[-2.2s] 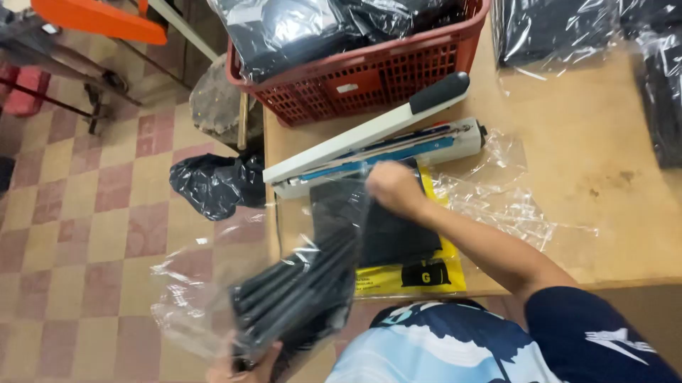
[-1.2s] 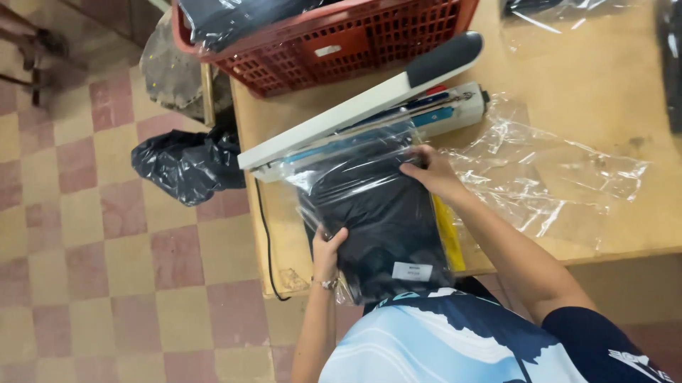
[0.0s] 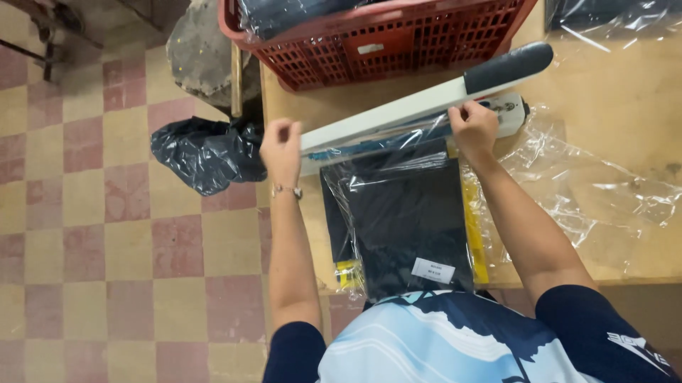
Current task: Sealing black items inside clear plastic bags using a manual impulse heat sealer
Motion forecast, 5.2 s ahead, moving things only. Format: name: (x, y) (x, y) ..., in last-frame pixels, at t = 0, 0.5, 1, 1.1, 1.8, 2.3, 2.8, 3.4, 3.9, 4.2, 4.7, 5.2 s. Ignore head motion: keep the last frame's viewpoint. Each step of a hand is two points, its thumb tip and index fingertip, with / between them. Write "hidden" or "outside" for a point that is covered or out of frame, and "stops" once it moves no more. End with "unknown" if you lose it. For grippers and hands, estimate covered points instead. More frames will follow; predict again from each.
clear bag of folded black items: (407, 221) (410, 213) (401, 209) (400, 209) (393, 204) (392, 201) (395, 210) stops
white impulse heat sealer: (405, 119) (405, 119) (405, 119) (405, 119) (405, 119) (405, 119) (395, 130) stops
left hand: (298, 125)/(294, 123) (345, 131)/(341, 125) (311, 128)/(311, 127) (307, 124)/(309, 123) (336, 101)/(325, 92) (357, 111)/(346, 118) (357, 117)/(358, 117) (338, 189)/(321, 195) (378, 204)/(354, 197) (374, 203)/(356, 193) (373, 202)/(358, 194) (364, 200)/(354, 195)
right hand: (452, 108)/(457, 116) (467, 103)/(472, 109) (455, 100)/(462, 102) (452, 96)/(460, 98) (416, 90)/(425, 84) outside/(467, 10) (409, 112)/(434, 102) (414, 113)/(437, 107) stops

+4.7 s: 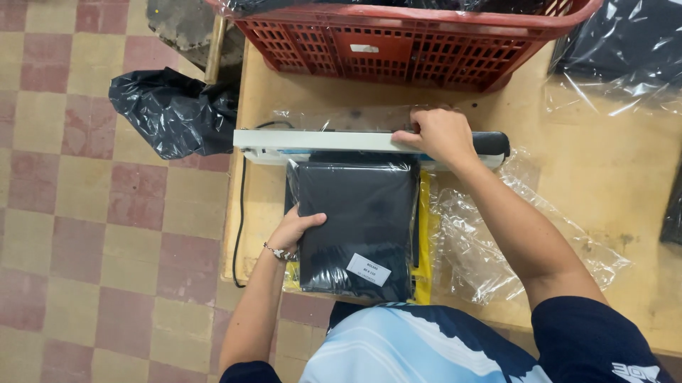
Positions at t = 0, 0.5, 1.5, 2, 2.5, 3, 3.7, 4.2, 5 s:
clear bag of folded black items: (357, 226) (356, 225) (356, 226) (358, 225) (357, 225) (357, 227) (185, 139) outside outside
white impulse heat sealer: (371, 145) (371, 145) (372, 144) (374, 144) (374, 142) (377, 141) (420, 146) (387, 141) (387, 141)
clear plastic offcut strip: hidden hidden hidden hidden hidden hidden hidden (478, 224) (408, 252)
left hand: (333, 216)/(321, 202) (324, 211)/(317, 202) (324, 209)/(317, 200) (326, 213)/(318, 203) (325, 211)/(320, 207) (324, 212)/(318, 205) (112, 203)/(75, 170) outside outside
right hand: (393, 137)/(420, 134) (393, 138)/(420, 135) (391, 137)/(419, 135) (392, 139)/(419, 134) (389, 138)/(417, 133) (390, 138)/(415, 127) (410, 184)/(421, 188) (459, 228)/(468, 207) (445, 273)/(447, 275)

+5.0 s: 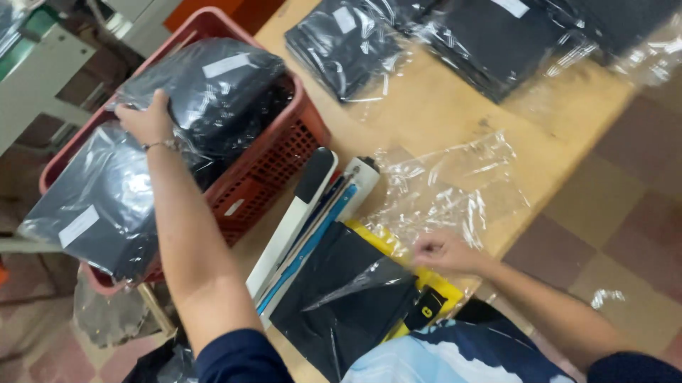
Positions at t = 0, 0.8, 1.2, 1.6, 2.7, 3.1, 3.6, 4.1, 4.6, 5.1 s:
clear bag of folded black items: (496, 37) (496, 37) (479, 33) (491, 9) (372, 323) (371, 306) (375, 299) (366, 301) (368, 295) (365, 293)
clear plastic offcut strip: (360, 281) (521, 125) hidden hidden hidden hidden hidden hidden hidden hidden
left hand: (161, 91)/(127, 103) (481, 210)/(473, 197) (485, 239)/(469, 193) (500, 221)/(464, 185) (342, 353)/(334, 348) (307, 324)/(301, 327) (264, 295)/(265, 296) (236, 325)/(231, 328) (274, 262)/(265, 257) (258, 277)/(259, 274)
right hand: (413, 261)/(416, 261) (532, 100)/(514, 123) (506, 94)/(499, 104) outside (356, 253)/(390, 253) (325, 218)/(336, 217) (331, 215)/(341, 222) (324, 194)/(333, 197) (322, 202)/(327, 204) (327, 186)/(332, 187)

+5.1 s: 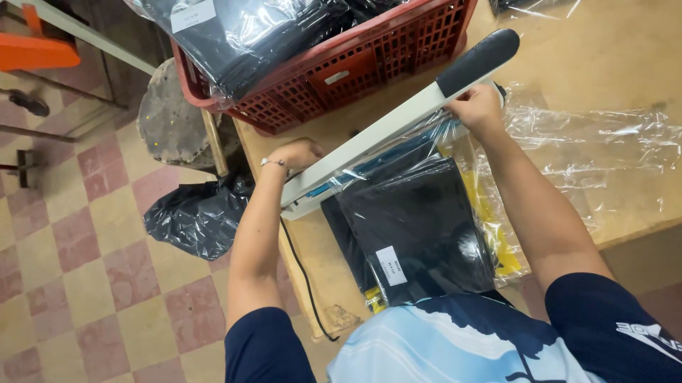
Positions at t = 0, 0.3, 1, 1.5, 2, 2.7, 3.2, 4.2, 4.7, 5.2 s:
clear bag of folded black items: (416, 229) (414, 225) (414, 226) (411, 228) (404, 227) (407, 225) stops
white impulse heat sealer: (389, 138) (389, 138) (389, 138) (389, 138) (389, 138) (380, 146) stops
left hand: (326, 164)/(326, 162) (317, 160)/(320, 162) (308, 166)/(308, 168) (304, 164)/(303, 165) (349, 142)/(349, 143) (351, 135)/(346, 141) (347, 134)/(346, 141) (386, 230)/(367, 228) (386, 234)/(367, 225) (379, 228)/(367, 226)
right hand: (442, 102)/(446, 106) (428, 94)/(432, 97) (423, 95)/(428, 96) (410, 101)/(414, 101) (404, 100)/(407, 98) (387, 122)/(408, 99) (400, 128)/(421, 114) stops

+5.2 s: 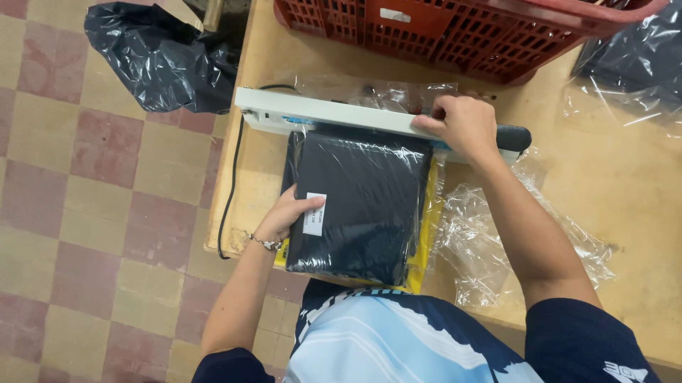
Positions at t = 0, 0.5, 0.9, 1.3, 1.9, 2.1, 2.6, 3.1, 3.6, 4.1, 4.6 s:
clear bag of folded black items: (357, 207) (357, 208) (356, 207) (355, 207) (352, 206) (352, 207) (337, 207) (293, 214) outside outside outside
left hand: (329, 199)/(318, 189) (323, 195)/(314, 188) (321, 193)/(314, 188) (329, 198)/(317, 185) (322, 195)/(312, 186) (331, 202)/(319, 191) (306, 201)/(298, 194) (256, 251)/(232, 214) outside outside outside
right hand: (413, 120)/(438, 121) (414, 119)/(438, 120) (413, 121)/(438, 120) (413, 121)/(437, 118) (412, 121)/(436, 117) (412, 122)/(436, 118) (412, 120)/(436, 116) (406, 134)/(431, 123) (401, 96)/(463, 26) (436, 161)/(474, 151) (375, 202)/(378, 209)

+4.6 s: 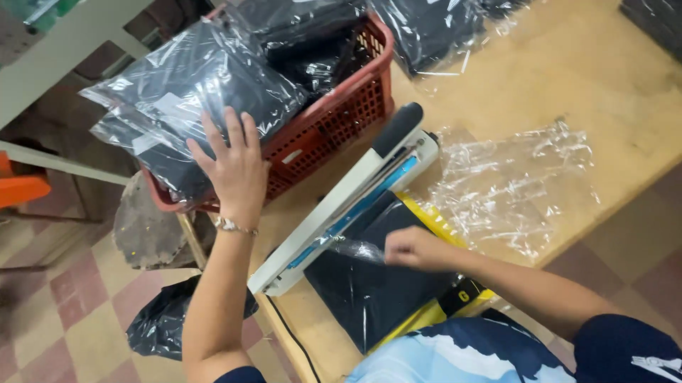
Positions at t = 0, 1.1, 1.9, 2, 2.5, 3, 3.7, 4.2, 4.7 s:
clear bag of folded black items: (202, 96) (192, 85) (188, 92) (188, 92) (188, 92) (188, 92) hidden hidden hidden
clear bag of folded black items: (432, 30) (432, 30) (432, 30) (433, 15) (525, 9) outside (410, 299) (402, 285) (399, 282)
clear plastic offcut strip: (357, 250) (535, 139) hidden hidden hidden hidden hidden hidden hidden
left hand: (262, 168)/(244, 117) (238, 110)/(203, 94) (452, 187)/(437, 177) (467, 184)/(452, 176) (563, 202)/(542, 190) (627, 310)/(587, 192) (384, 305)/(368, 304) (322, 279)/(324, 279) (293, 273)/(296, 274)
right hand: (385, 260)/(392, 262) (542, 100)/(550, 80) (488, 39)/(486, 45) (498, 25)/(496, 36) outside outside (426, 220)/(416, 213) (378, 190)/(389, 193) (375, 185)/(382, 182)

